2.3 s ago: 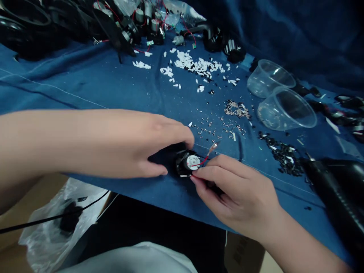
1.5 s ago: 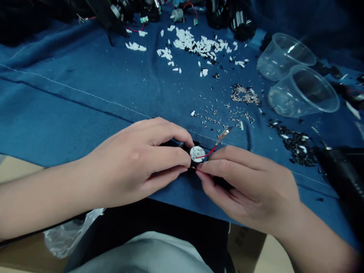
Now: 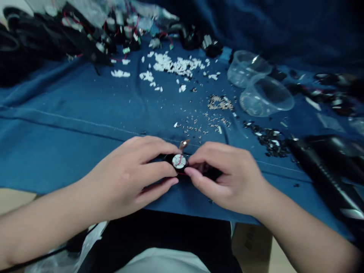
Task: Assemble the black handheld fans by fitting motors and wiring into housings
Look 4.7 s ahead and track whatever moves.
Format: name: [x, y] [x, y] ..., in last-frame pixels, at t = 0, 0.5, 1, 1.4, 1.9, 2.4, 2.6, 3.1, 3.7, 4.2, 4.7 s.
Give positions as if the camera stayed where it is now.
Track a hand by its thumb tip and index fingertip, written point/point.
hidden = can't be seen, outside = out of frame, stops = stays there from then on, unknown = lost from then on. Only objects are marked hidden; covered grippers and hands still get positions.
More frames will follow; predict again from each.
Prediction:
round black fan housing with motor and red wires: [179, 163] [183, 170] [189, 178] [187, 177] [185, 176] [184, 173] [184, 172] [186, 173] [188, 178] [188, 182] [189, 186]
black corded electric screwdriver: [324, 178] [324, 178] [324, 178] [310, 164] [307, 201] [316, 221] [302, 207] hidden outside [312, 154] [285, 157]
left hand: [171, 176]/[177, 176] [177, 184]/[179, 189] [183, 196]/[184, 191] [183, 199]/[181, 191] [182, 197]/[180, 187] [178, 192]/[179, 186] [179, 193]/[180, 188] [180, 195]/[181, 187] [178, 192]/[183, 193] [175, 196]/[181, 201] [175, 200]/[191, 192]

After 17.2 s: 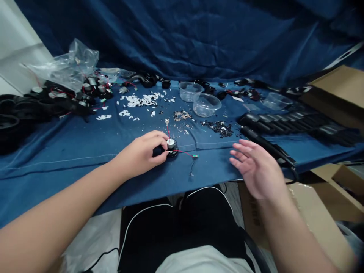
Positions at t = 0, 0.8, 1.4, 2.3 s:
round black fan housing with motor and red wires: [171, 146] [171, 154] [169, 149] [171, 152]
left hand: [167, 151]/[165, 151] [166, 163]/[164, 157] [171, 150]/[165, 148] [169, 158]/[168, 151]

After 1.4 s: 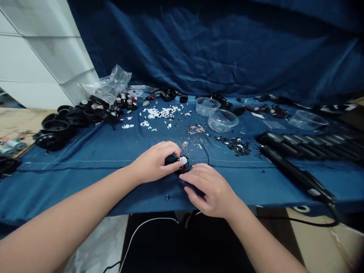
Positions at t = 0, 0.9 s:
left hand: [185, 164]/[180, 161] [183, 171]/[181, 164]
right hand: [189, 187]/[181, 181] [190, 171]/[187, 159]

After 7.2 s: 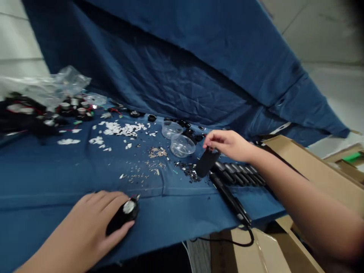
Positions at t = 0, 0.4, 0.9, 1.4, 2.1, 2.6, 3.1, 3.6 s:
round black fan housing with motor and red wires: [129, 209] [130, 211] [130, 211] [133, 214] [136, 214] [139, 215] [138, 215] [133, 216]
black plastic fan handle shell: [207, 162] [189, 180] [162, 208] [157, 188] [151, 203] [149, 207] [149, 207] [147, 212]
left hand: [129, 220]/[130, 204] [105, 224]/[107, 211] [116, 225]/[126, 196] [122, 230]/[125, 205] [127, 233]/[125, 208] [129, 232]/[124, 208] [129, 233]/[124, 208] [129, 237]/[124, 207]
right hand: [205, 141]/[204, 145] [160, 202]/[156, 212] [157, 229]/[157, 194] [151, 201]/[142, 178] [144, 222]/[140, 194] [140, 229]/[135, 198] [138, 222]/[134, 198] [133, 222]/[136, 208]

